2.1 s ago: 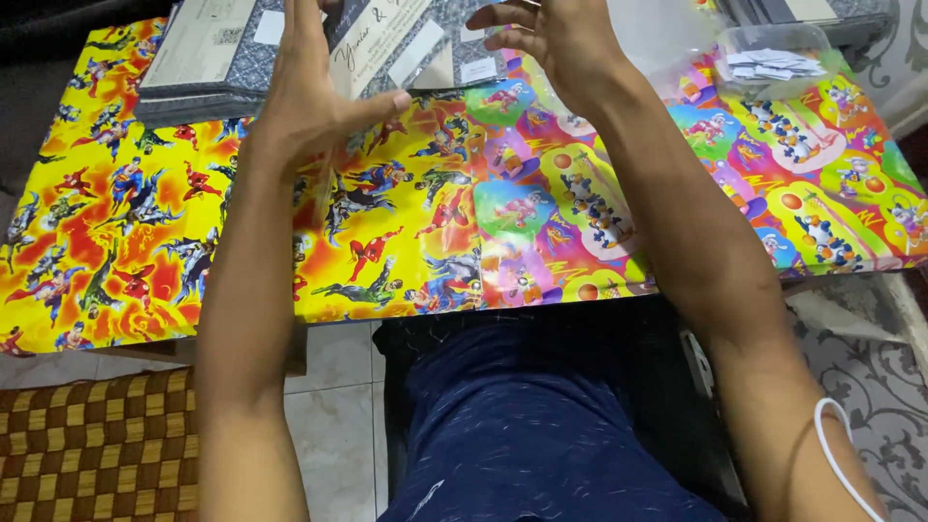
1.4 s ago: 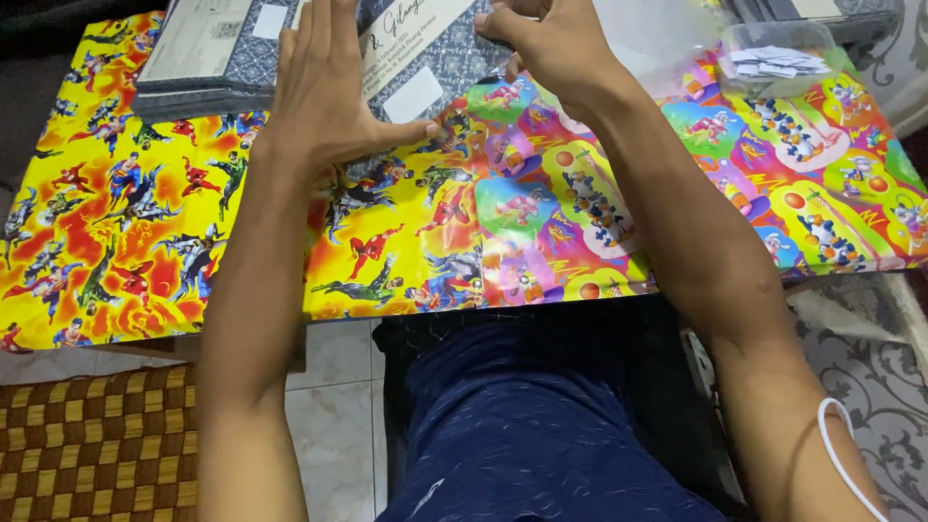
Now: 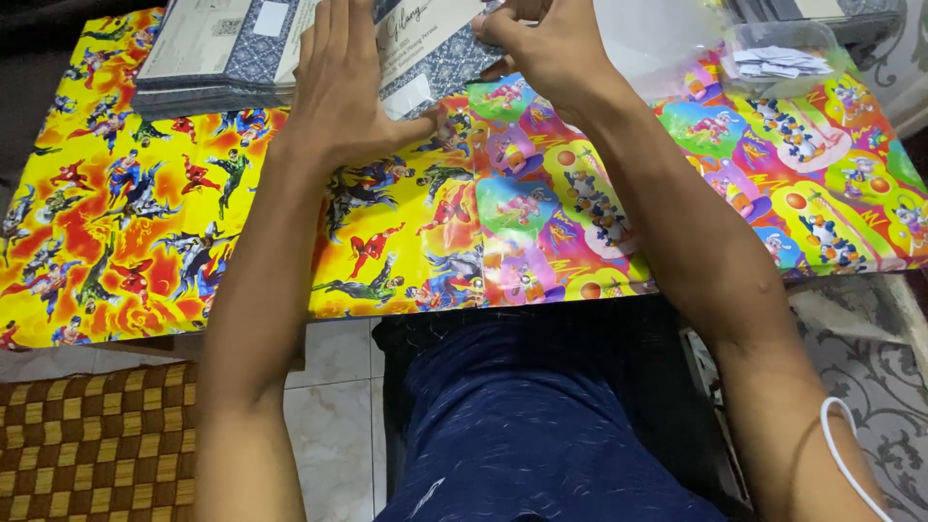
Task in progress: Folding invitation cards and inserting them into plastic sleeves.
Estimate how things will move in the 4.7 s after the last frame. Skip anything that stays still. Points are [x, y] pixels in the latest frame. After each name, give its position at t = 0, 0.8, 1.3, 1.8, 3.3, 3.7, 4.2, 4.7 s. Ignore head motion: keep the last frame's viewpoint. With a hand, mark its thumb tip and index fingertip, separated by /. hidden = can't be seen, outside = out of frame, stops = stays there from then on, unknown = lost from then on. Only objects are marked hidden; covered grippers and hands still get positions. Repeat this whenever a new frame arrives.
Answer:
grey and cream invitation card in clear plastic sleeve: [397, 58] [392, 61] [376, 77] [373, 78] [365, 101] [360, 95] [345, 94] [357, 103]
left hand: [443, 111]/outside [446, 110]/outside [461, 119]/outside [463, 123]/outside [393, 49]/[373, 35] [387, 46]/[364, 45] [372, 35]/[334, 46] [393, 47]/[359, 47]
right hand: [479, 20]/[482, 9] [465, 32]/[467, 10] [439, 75]/[450, 51] [442, 66]/[438, 43] [468, 106]/[482, 111] [471, 85]/[463, 97] [459, 75]/[480, 75] [454, 94]/[451, 69]

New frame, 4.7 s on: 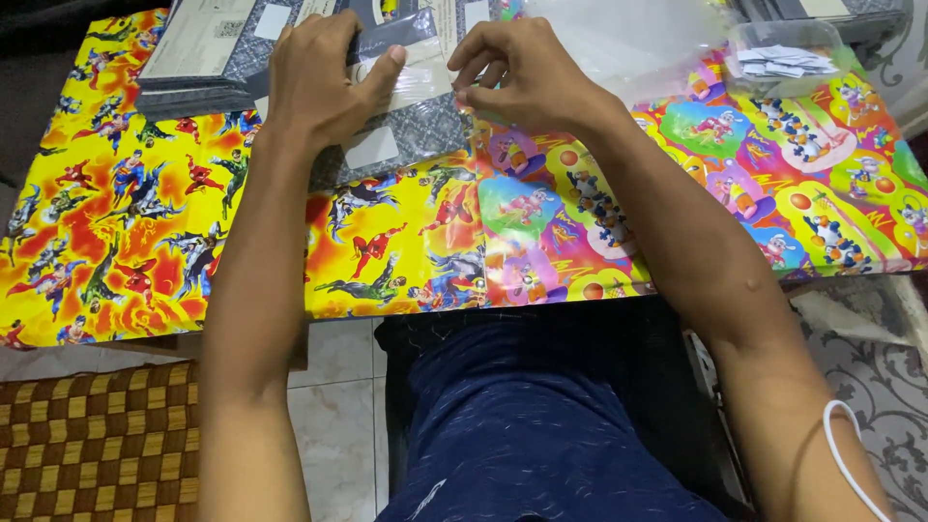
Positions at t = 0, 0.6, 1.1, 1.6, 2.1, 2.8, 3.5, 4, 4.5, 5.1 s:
grey and cream invitation card in clear plastic sleeve: [360, 104] [362, 104] [363, 105] [367, 102] [358, 98] [350, 94] [356, 87] [372, 116] [405, 146] [414, 157]
left hand: [395, 49]/[362, 48] [399, 53]/[366, 47] [402, 57]/[374, 49] [401, 55]/[368, 52] [397, 52]/[365, 36] [379, 42]/[345, 37] [377, 32]/[344, 20] [390, 34]/[360, 71] [404, 71]/[370, 95] [411, 88]/[369, 115]
right hand: [456, 95]/[454, 70] [451, 73]/[454, 81] [453, 63]/[450, 75] [484, 34]/[471, 58] [458, 67]/[461, 45] [462, 87]/[468, 68] [480, 42]/[468, 54] [470, 39]/[466, 55] [468, 44]/[469, 53] [466, 51]/[469, 62]

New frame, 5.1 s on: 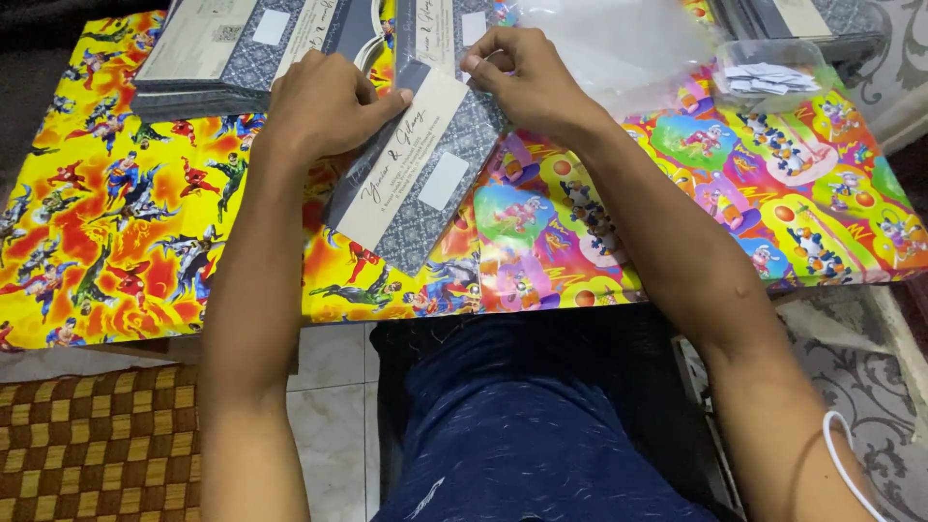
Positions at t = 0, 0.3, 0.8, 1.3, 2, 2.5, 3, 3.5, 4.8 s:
grey and cream invitation card in clear plastic sleeve: [412, 162] [414, 162] [406, 180] [427, 171] [423, 166] [431, 170] [435, 171] [437, 168] [441, 163]
small white name label: hidden hidden hidden hidden hidden hidden hidden [759, 44] [453, 73]
left hand: [410, 94]/[368, 120] [411, 91]/[376, 116] [413, 69]/[411, 64] [400, 65]/[400, 59] [369, 49]/[369, 37] [380, 57]/[380, 40] [385, 56]/[386, 36] [398, 56]/[396, 32] [415, 59]/[375, 10]
right hand: [465, 59]/[468, 70] [464, 60]/[467, 68] [457, 70]/[457, 77] [475, 89]/[477, 81] outside/[591, 28] [762, 57]/[772, 59] [748, 74]/[761, 63] [779, 20]/[791, 25] [457, 80]/[458, 68]

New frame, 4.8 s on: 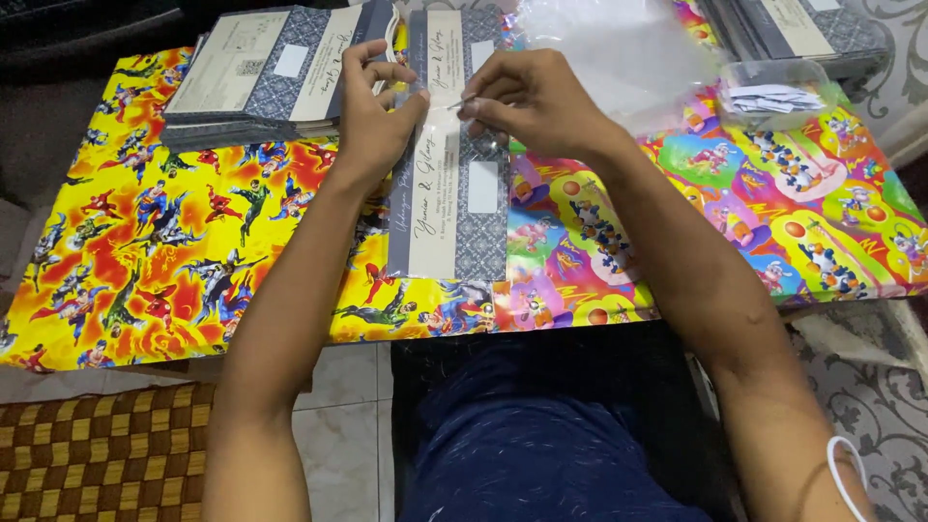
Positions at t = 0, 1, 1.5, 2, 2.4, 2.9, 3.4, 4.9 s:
grey and cream invitation card in clear plastic sleeve: [450, 188] [453, 187] [454, 189] [455, 187] [453, 189] [455, 190] [455, 189] [459, 127]
small white name label: [460, 106] [473, 77] [480, 87] [489, 94] [494, 97] [496, 116] [496, 125] [497, 53]
left hand: [424, 92]/[386, 48] [437, 98]/[403, 64] [441, 105]/[450, 93] [434, 102]/[444, 71] [433, 101]/[444, 71] [440, 100]/[447, 73] [438, 95]/[445, 71] [405, 41]/outside
right hand: [464, 112]/[465, 101] [478, 80]/[479, 54] [489, 74]/[477, 65] [500, 81]/[481, 78] [504, 92]/[480, 77] [489, 92]/[497, 71] [497, 82]/[498, 71] unknown

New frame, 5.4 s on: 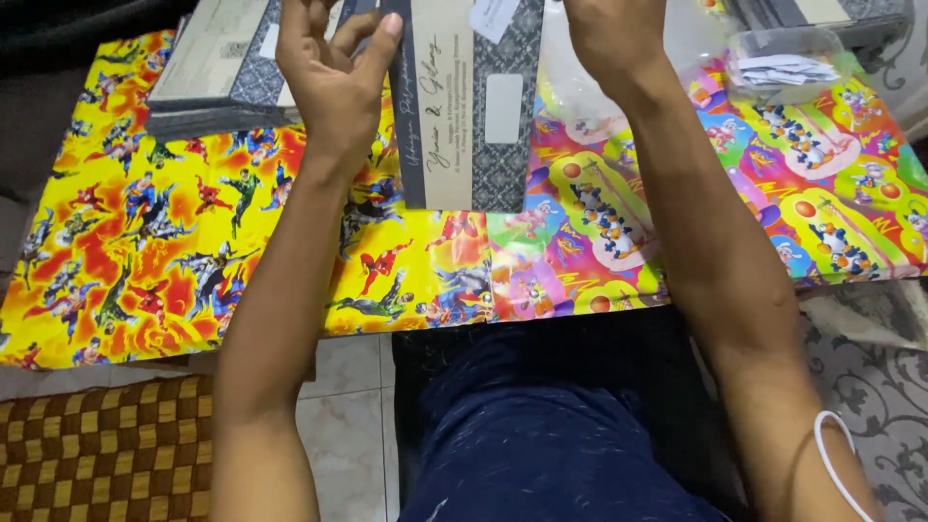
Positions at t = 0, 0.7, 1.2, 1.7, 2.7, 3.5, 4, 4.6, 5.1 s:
grey and cream invitation card in clear plastic sleeve: [464, 90] [445, 113] [439, 115] [462, 164] [484, 198] [481, 192] stops
small white name label: [494, 13] [478, 30] [473, 132] [498, 162] [510, 181] stops
left hand: [393, 19]/outside [374, 19]/outside [412, 26]/outside [410, 81]/[394, 36] [437, 126]/[430, 121] [422, 125]/[425, 110] [422, 126]/[410, 129] [417, 143]/[425, 126] [418, 144]/[419, 133]

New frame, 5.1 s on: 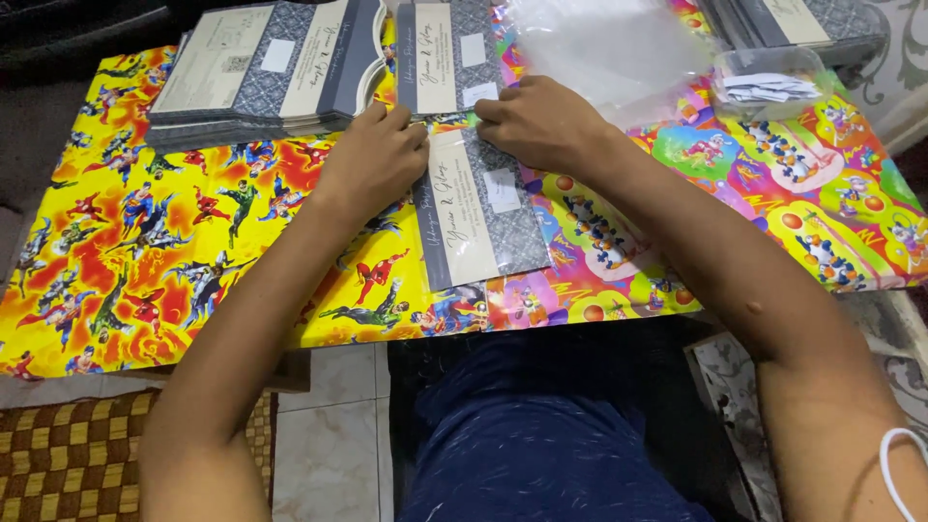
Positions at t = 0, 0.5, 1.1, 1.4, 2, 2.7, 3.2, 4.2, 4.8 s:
left hand: [417, 157]/[418, 146] [411, 170]/[421, 146] [386, 158]/[409, 157] [389, 147]/[406, 158] [405, 157]/[410, 149] [405, 154]/[415, 145] [399, 161]/[404, 154] [412, 157]/[407, 145] [410, 159]/[409, 151]
right hand: [499, 133]/[498, 133] [505, 143]/[500, 134] [511, 138]/[498, 138] [489, 131]/[503, 124] [425, 127]/[443, 124] [419, 136]/[437, 128] [419, 140]/[443, 123] [498, 132]/[516, 110] [410, 146]/[439, 125]

